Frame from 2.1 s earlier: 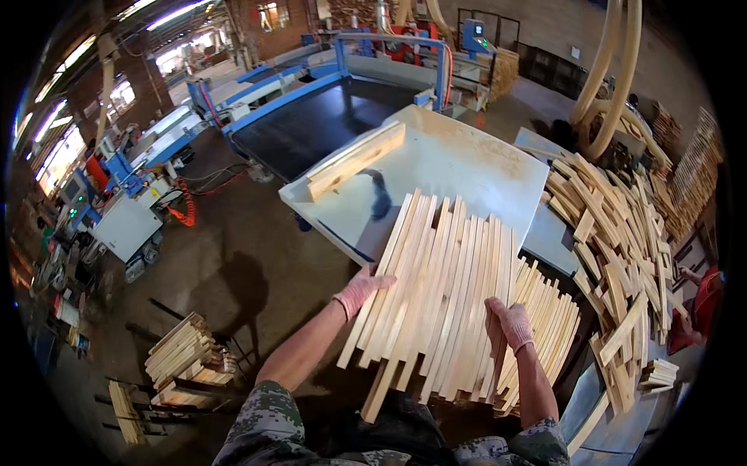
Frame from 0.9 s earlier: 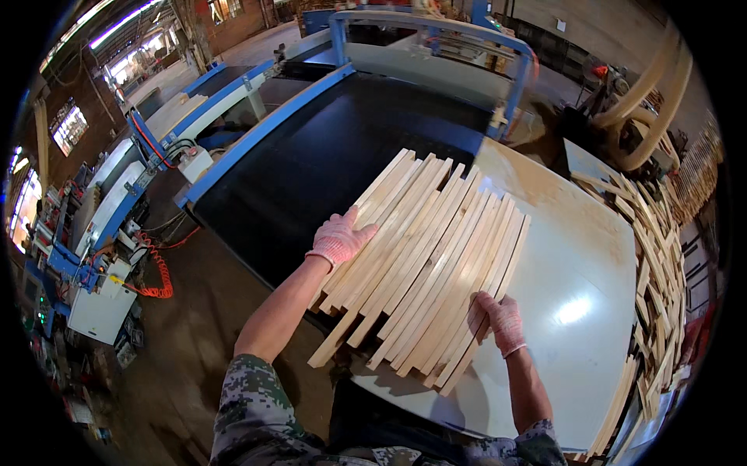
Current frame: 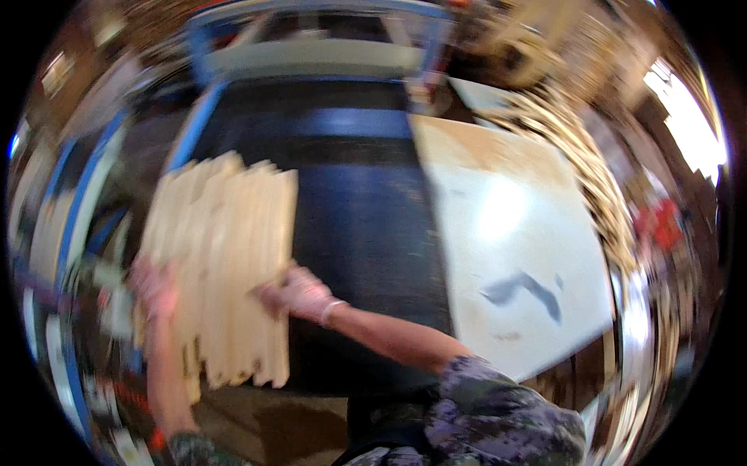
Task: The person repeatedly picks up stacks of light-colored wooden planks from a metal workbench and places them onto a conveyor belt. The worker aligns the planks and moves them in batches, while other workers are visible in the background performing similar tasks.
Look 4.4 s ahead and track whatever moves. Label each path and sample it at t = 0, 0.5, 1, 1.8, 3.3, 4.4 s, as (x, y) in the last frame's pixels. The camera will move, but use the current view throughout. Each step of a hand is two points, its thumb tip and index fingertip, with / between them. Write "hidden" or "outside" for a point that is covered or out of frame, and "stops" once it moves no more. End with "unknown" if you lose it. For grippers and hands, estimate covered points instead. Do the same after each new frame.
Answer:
wide bundle of pale wooden planks: (230, 268) (257, 269) stops
left hand: (169, 266)/(144, 258) (387, 271)/(384, 249) (574, 386)/(573, 379) (581, 382)/(578, 382) (624, 360)/(620, 358) (623, 253)/(624, 246)
right hand: (261, 289)/(273, 291) (446, 398)/(428, 391) (505, 436)/(499, 435) (524, 432)/(513, 435) (606, 373)/(602, 375) (632, 308)/(626, 312)

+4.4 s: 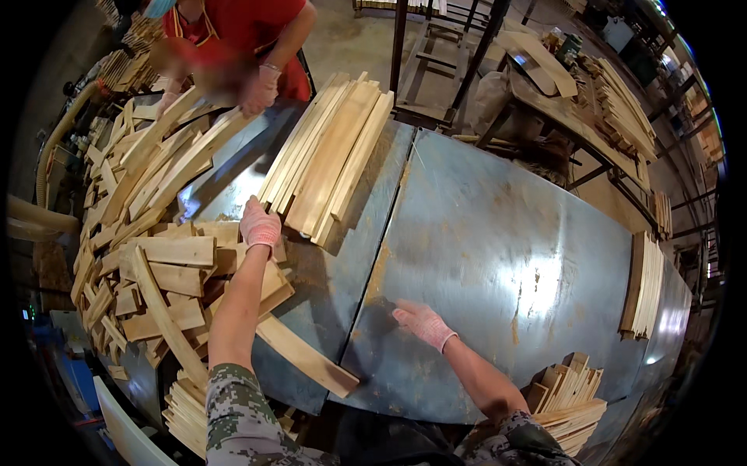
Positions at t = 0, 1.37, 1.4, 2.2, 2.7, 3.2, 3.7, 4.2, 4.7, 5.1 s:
bundle of pale wooden planks: (323, 157) (404, 245) (410, 256) (426, 350) (445, 351) (445, 351) (445, 351) (439, 356) (427, 346) (444, 363)
single wooden plank: (334, 157) (423, 254) (429, 265) (443, 362) (396, 428) (243, 419) (228, 399) (236, 396) stops
left hand: (265, 213)/(253, 198) (377, 332)/(364, 301) (381, 343)/(369, 311) (417, 424)/(407, 399) outside/(363, 449) outside/(306, 463) outside (354, 449)/(345, 427) (411, 357)/(395, 330) (428, 410)/(399, 370)
right hand: (396, 312)/(400, 305) (439, 301)/(444, 296) (443, 313)/(448, 308) (443, 420)/(441, 406) (388, 460)/(391, 438) (285, 454)/(283, 436) (250, 430)/(253, 411) (434, 424)/(448, 408) (459, 360)/(465, 357) (481, 371)/(465, 366)

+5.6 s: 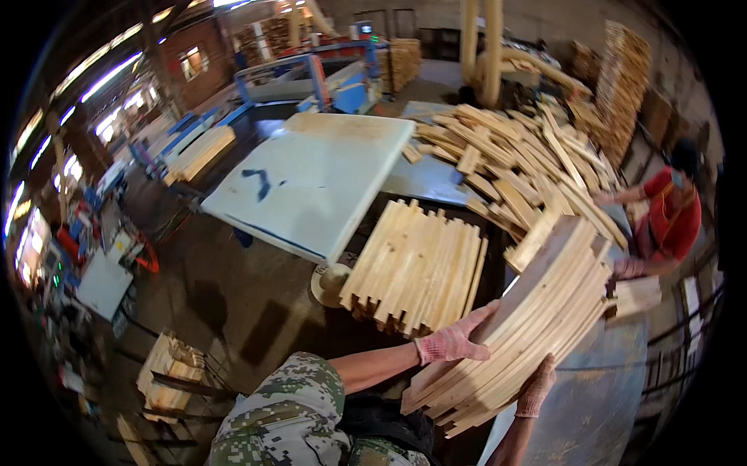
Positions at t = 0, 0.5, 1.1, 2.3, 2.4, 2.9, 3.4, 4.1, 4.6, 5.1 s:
bundle of pale wooden planks: (525, 326) (304, 254) (257, 211) (206, 151) (205, 151) (204, 156) (191, 156) hidden hidden hidden
left hand: (490, 357)/(496, 302) (276, 254)/(281, 237) (244, 199)/(253, 200) (214, 156)/(211, 149) (214, 157)/(211, 149) (214, 153)/(216, 146) (220, 226)/(232, 227) (259, 317)/(272, 326) (309, 334)/(323, 343) (349, 366)/(359, 370)
right hand: (553, 356)/(543, 352) (333, 239)/(342, 258) (283, 196)/(298, 213) (222, 153)/(234, 156) (222, 153)/(233, 156) (194, 196)/(200, 200) (234, 293)/(245, 299) (253, 357)/(249, 355) (294, 384)/(289, 382) (328, 402)/(322, 398)

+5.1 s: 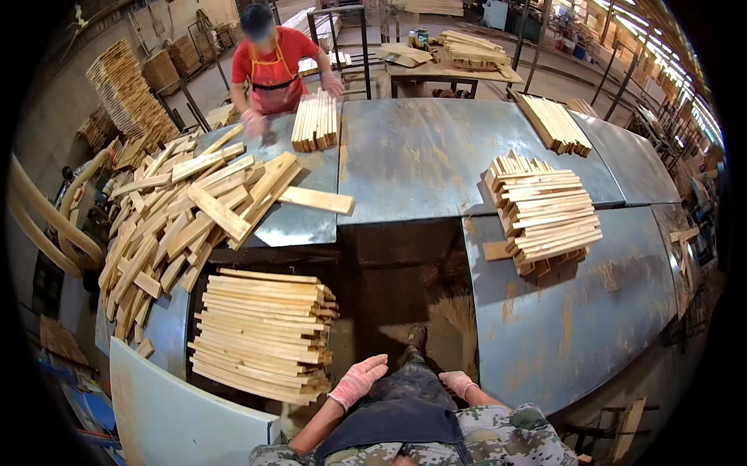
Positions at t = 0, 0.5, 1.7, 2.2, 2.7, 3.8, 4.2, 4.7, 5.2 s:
bundle of pale wooden planks: (315, 120) (315, 120) (318, 102) (330, 96) (392, 146) (420, 140) (405, 148) (413, 158) (409, 141)
single wooden plank: hidden hidden hidden hidden hidden (391, 174) (440, 154) (528, 164) (535, 174)
left hand: (385, 368)/(387, 358) (412, 279)/(410, 277) (302, 143)/(297, 149) (333, 142)/(329, 144) (394, 203)/(381, 204) (363, 196)/(361, 191) (385, 215)/(380, 210) (386, 216)/(380, 214) (396, 198)/(386, 200)
right hand: (440, 375)/(440, 383) (430, 290)/(433, 294) (336, 143)/(346, 143) (358, 136)/(362, 138) (433, 199)/(437, 207) (385, 182)/(390, 186) (437, 169)/(436, 174) (515, 166)/(518, 171) (516, 183)/(525, 175)

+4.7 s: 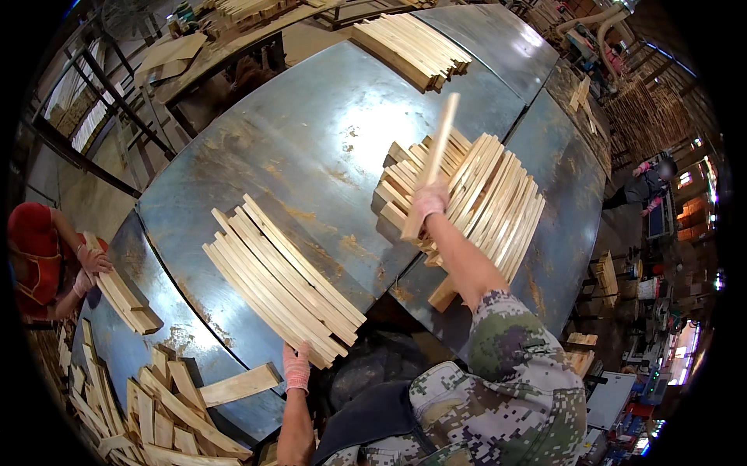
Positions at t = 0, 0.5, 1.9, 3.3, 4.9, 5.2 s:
bundle of pale wooden planks: (284, 280) (285, 279) outside outside stops
single wooden plank: (432, 165) (446, 174) hidden hidden hidden hidden
left hand: (305, 342)/(291, 333) (303, 331)/(287, 323) outside outside outside unknown
right hand: (417, 180)/(419, 179) (424, 197)/(430, 178) outside outside outside outside

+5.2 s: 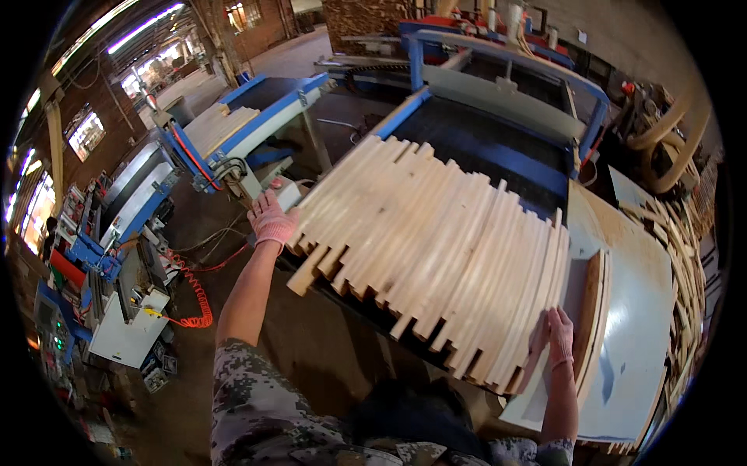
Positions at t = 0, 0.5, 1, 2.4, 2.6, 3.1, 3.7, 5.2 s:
small bunch of pale wooden planks: (592, 320) (592, 320) (592, 320) (592, 320) (592, 320) (566, 348) (549, 351) (324, 189)
left hand: (296, 212)/(266, 191) (278, 207)/(268, 192) (333, 375)/(338, 373) (334, 390)/(342, 381) (343, 380)/(347, 378) (386, 384)/(390, 390) (539, 375)/(536, 348) (309, 216)/(302, 195)
right hand: (553, 310)/(550, 305) (551, 307)/(550, 302) (534, 324)/(538, 315) (522, 326)/(534, 315) (522, 326)/(534, 316) (551, 361)/(591, 346) (518, 386)/(540, 376) (489, 371)/(501, 360)

